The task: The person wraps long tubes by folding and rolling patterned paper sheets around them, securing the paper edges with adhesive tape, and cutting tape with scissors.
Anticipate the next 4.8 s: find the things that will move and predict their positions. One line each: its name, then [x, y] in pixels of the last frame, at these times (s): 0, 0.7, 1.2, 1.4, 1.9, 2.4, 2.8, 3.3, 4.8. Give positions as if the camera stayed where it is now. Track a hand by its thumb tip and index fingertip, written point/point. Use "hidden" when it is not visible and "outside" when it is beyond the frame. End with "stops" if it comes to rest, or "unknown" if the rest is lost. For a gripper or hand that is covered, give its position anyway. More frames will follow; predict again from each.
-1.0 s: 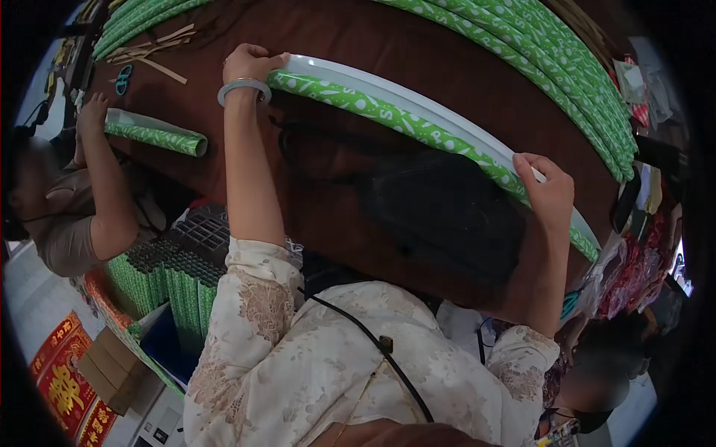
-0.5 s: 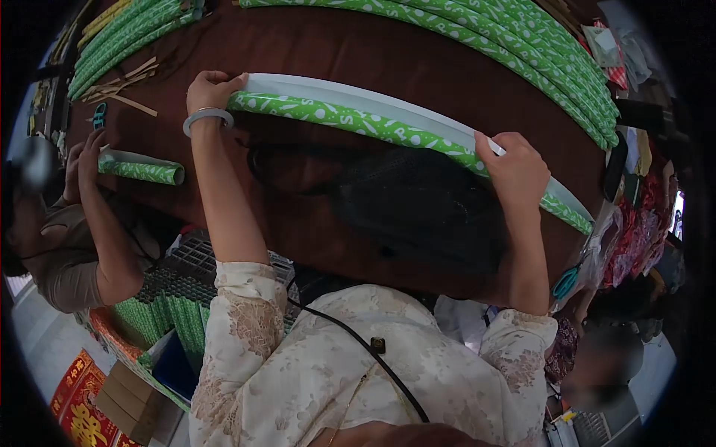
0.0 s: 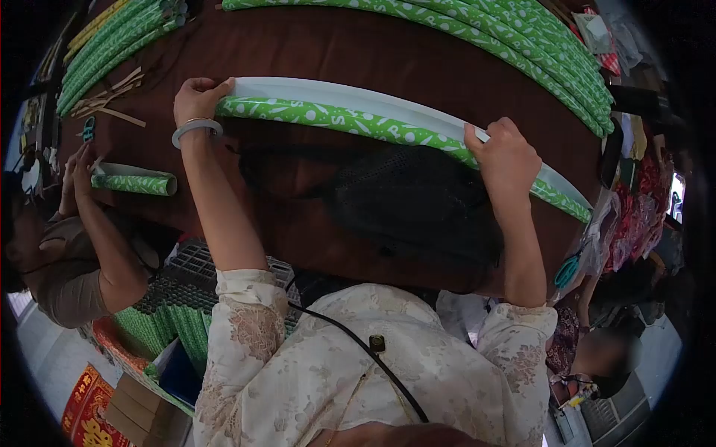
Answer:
green patterned paper-wrapped tube: [397, 126] [403, 125] [407, 126] [407, 126] [405, 122] [419, 129] [428, 133] [432, 137] [459, 150]
white adhesive tape roll: [483, 135] [477, 129] [476, 129] [476, 127] [475, 126] [472, 126] [527, 157] [577, 195] [579, 193]
left hand: [231, 82]/[208, 86] [234, 73]/[226, 69] [366, 93]/[361, 67] [337, 83]/[327, 51] [215, 67]/[202, 57] [401, 102]/[392, 74] [397, 96]/[453, 83] [385, 109]/[477, 120] [384, 103]/[475, 140]
right hand: [472, 126]/[492, 142] [467, 127]/[489, 139] [467, 127]/[487, 137] [468, 126]/[487, 137] [469, 125]/[488, 136] [474, 129]/[482, 137] [470, 133]/[488, 135] [567, 188]/[560, 187] [574, 188]/[581, 198]

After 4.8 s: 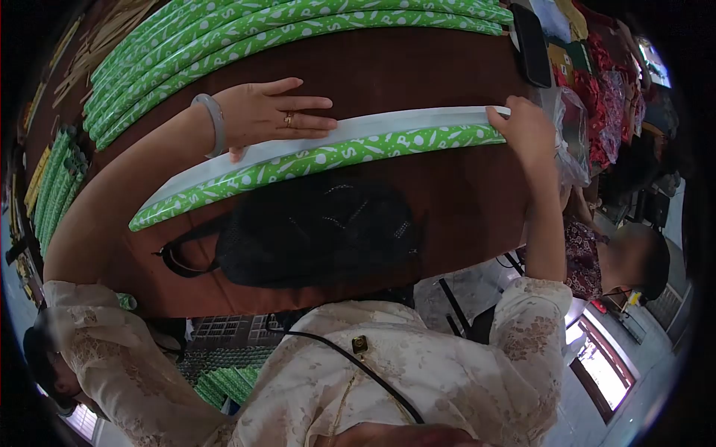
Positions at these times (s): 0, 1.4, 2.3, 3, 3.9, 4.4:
green patterned paper-wrapped tube: [313, 156] [313, 146] [326, 148] [337, 146] [348, 150] [346, 150]
white adhesive tape roll: [505, 112] [492, 106] [492, 106] [491, 106] [544, 133] [533, 129]
left hand: [227, 159]/[324, 137] [435, 112]/[456, 116] [256, 146]/[283, 138] [455, 108]/[470, 107] [429, 121]/[446, 120] [424, 122]/[460, 121]
right hand: [493, 110]/[511, 115] [491, 109]/[500, 109] [492, 107]/[499, 107] [489, 109]/[500, 106] [526, 126]/[533, 128] [520, 126]/[536, 123]

